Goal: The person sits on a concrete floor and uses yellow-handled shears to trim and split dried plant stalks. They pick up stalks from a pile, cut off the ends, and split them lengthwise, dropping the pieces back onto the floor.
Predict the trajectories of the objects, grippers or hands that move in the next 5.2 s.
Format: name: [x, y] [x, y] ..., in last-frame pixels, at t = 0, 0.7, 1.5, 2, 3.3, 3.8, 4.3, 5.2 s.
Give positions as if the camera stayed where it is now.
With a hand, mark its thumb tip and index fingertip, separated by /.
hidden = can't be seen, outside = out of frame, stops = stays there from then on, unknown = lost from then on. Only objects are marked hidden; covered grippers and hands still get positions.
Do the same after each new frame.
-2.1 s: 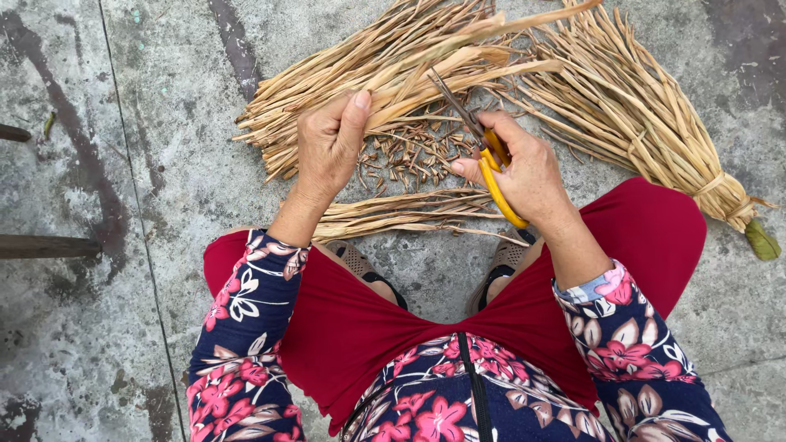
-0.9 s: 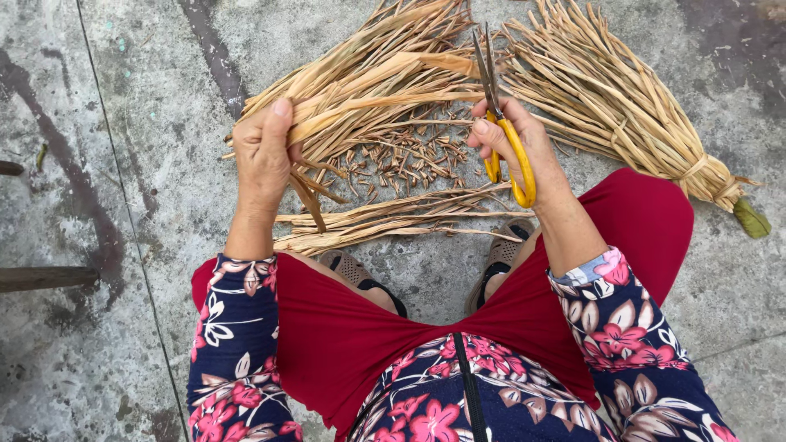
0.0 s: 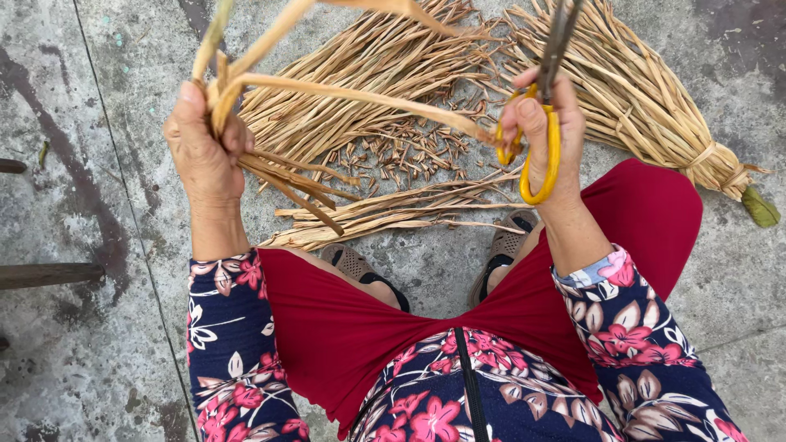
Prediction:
yellow-handled shears: [542, 98] [707, 88] [462, 134] [483, 116] [622, 107] [624, 134] [661, 190] [615, 191]
handful of dried stalks: [233, 104] [184, 113] [180, 113] [175, 110] [344, 169] [404, 224] [410, 237] [410, 237]
left hand: [183, 89]/[229, 108] [125, 90]/[183, 93] [123, 90]/[178, 106] [121, 89]/[184, 102] [343, 193]/[352, 189] [431, 234]/[452, 205] [429, 209]/[415, 207] [366, 133]/[360, 123]
right hand: [529, 99]/[525, 86] [721, 85]/[702, 57] [436, 143]/[441, 120] [473, 116]/[460, 117] [657, 125]/[602, 119] [669, 152]/[610, 152] [718, 205]/[641, 205] [642, 196]/[591, 195]

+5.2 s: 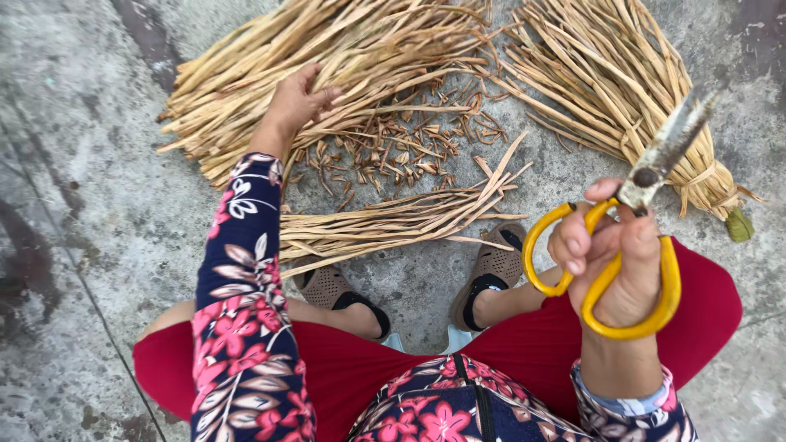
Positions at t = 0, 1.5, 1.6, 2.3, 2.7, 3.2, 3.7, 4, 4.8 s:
yellow-handled shears: [624, 211] [545, 116] [548, 122] [468, 125] [493, 126] [412, 137] [461, 112] [414, 135] [413, 140]
handful of dried stalks: [332, 83] [203, 111] [189, 106] [140, 104] [121, 100] [97, 100] [73, 116] [99, 135] [198, 153]
left hand: [336, 92]/[329, 79] [209, 94]/[244, 84] [185, 83]/[225, 71] [111, 74]/[164, 67] [82, 67]/[140, 60] [45, 67]/[109, 59] [7, 82]/[78, 72] [31, 110]/[108, 104] [186, 161]/[237, 148]
right hand: [656, 226]/[595, 208] [536, 119]/[519, 100] [535, 134]/[520, 109] [455, 130]/[445, 115] [486, 129]/[468, 122] [424, 134]/[392, 134] [464, 104]/[440, 109] [401, 133]/[391, 128] [423, 148]/[389, 135]

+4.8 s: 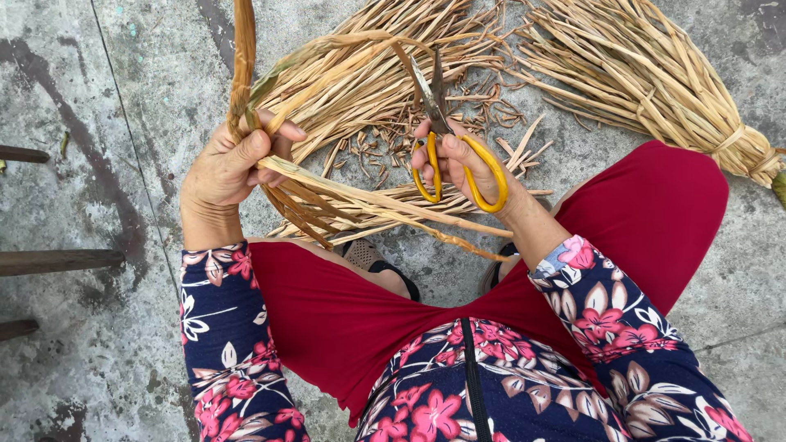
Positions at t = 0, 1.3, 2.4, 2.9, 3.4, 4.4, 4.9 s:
yellow-handled shears: [442, 133] [483, 101] [472, 115] [463, 123] [457, 120] [424, 157] [452, 124]
handful of dried stalks: [268, 135] [278, 142] [279, 147] [266, 132] [279, 146] [256, 137] [254, 156]
left hand: [259, 137]/[297, 135] [285, 143]/[308, 146] [286, 147]/[307, 151] [267, 128]/[294, 125] [283, 145]/[304, 147] [256, 131]/[280, 130] [253, 144]/[279, 144]
right hand: [450, 137]/[422, 133] [491, 99]/[466, 107] [465, 119]/[450, 105] [454, 128]/[444, 114] [456, 124]/[438, 118] [433, 149]/[409, 161] [466, 107]/[438, 125]

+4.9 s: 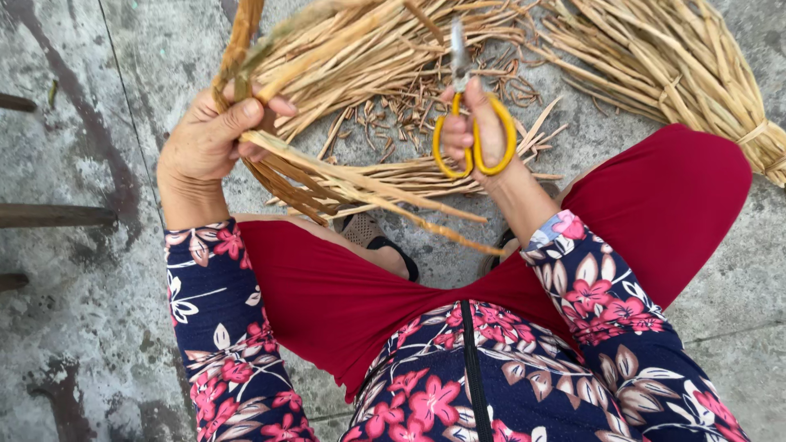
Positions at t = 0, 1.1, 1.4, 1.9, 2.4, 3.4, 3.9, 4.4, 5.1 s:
yellow-handled shears: [464, 98] [470, 113] [629, 107] [654, 120] [644, 170] [609, 143] [570, 96] [468, 118] [493, 95]
handful of dried stalks: [258, 113] [355, 142] [419, 164] [420, 188] [421, 185] [421, 185] hidden hidden hidden
handful of dried stalks: hidden hidden hidden hidden hidden [356, 66] [343, 41] [386, 34] [455, 81]
left hand: [255, 103]/[283, 106] [335, 161]/[333, 152] [408, 185]/[413, 171] [440, 211]/[427, 211] [387, 154]/[386, 122] [360, 86]/[360, 86] [364, 16]/[360, 28] [404, 42]/[386, 32] [454, 137]/[458, 127]
right hand: [480, 81]/[450, 98] [463, 128]/[463, 85] [625, 131]/[630, 79] [648, 151]/[664, 90] [633, 201]/[650, 134] [610, 168]/[616, 103] [564, 117]/[570, 62] [454, 119]/[445, 99] [465, 87]/[467, 58]

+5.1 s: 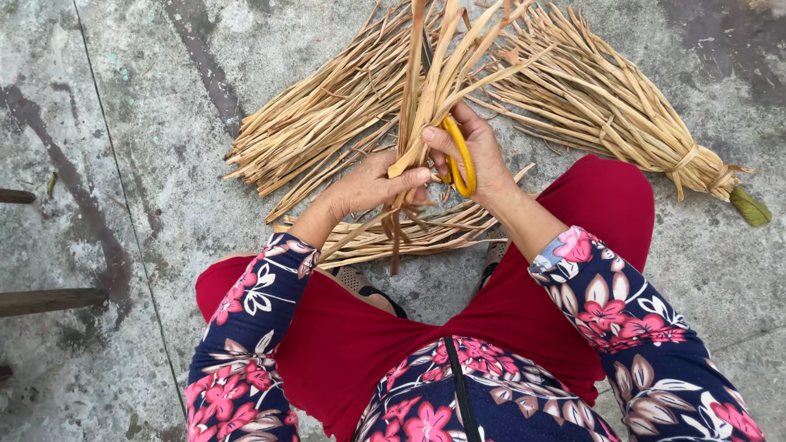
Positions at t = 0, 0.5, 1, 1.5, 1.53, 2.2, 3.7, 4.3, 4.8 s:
yellow-handled shears: [452, 138] [453, 168] [464, 140] [472, 127] [477, 124] [461, 140] [513, 105] [555, 86] [467, 155]
handful of dried stalks: [418, 129] [339, 104] [341, 124] [351, 123] [351, 124] [364, 142] [346, 161] [299, 154] [276, 139]
left hand: [424, 177]/[428, 168] [347, 113]/[366, 113] [352, 139]/[356, 133] [359, 146]/[363, 141] [359, 146]/[362, 143] [365, 164]/[369, 150] [339, 189]/[345, 180] [313, 170]/[322, 158] [286, 140]/[291, 151]
right hand: [426, 133]/[425, 109] [432, 186]/[440, 148] [446, 160]/[443, 133] [455, 141]/[453, 127] [459, 138]/[457, 125] [433, 165]/[450, 117] [471, 119]/[498, 74] [543, 84]/[533, 78] [437, 173]/[446, 137]

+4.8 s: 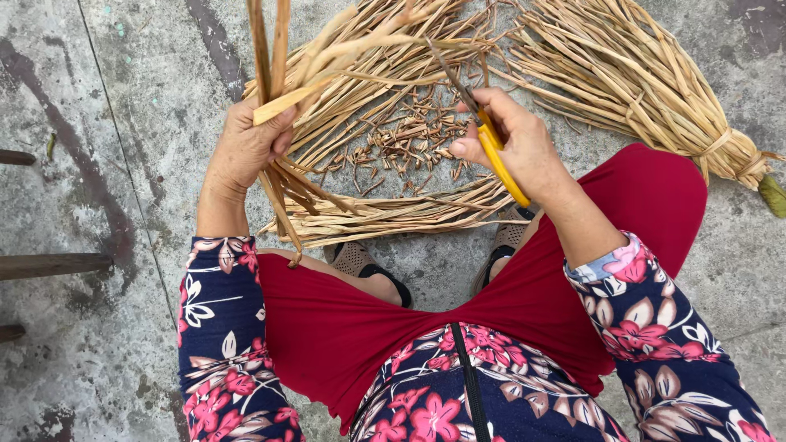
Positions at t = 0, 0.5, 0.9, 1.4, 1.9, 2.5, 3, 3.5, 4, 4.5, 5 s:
yellow-handled shears: [485, 129] [476, 124] [510, 101] [489, 107] [513, 101] [486, 104] [519, 89] [520, 90] [561, 71] [633, 88] [631, 104]
handful of dried stalks: [282, 104] [307, 105] [252, 93] [231, 94] [224, 94] [252, 112] [258, 115] [254, 124] [240, 118] [178, 146] [411, 215]
left hand: [294, 106]/[298, 118] [316, 115]/[320, 127] [251, 92]/[273, 100] [224, 96]/[262, 89] [218, 96]/[258, 88] [244, 121]/[280, 115] [260, 119]/[275, 126] [259, 132]/[268, 142] [250, 118]/[257, 118] [214, 136]/[204, 122] [430, 228]/[435, 201]
right hand: [452, 147]/[464, 108] [452, 140]/[455, 117] [495, 106]/[487, 94] [487, 104]/[468, 105] [518, 89]/[494, 98] [471, 112]/[462, 93] [504, 88]/[497, 87] [496, 98]/[494, 79] [554, 55]/[540, 65] [654, 71]/[621, 84] [666, 106]/[623, 109]

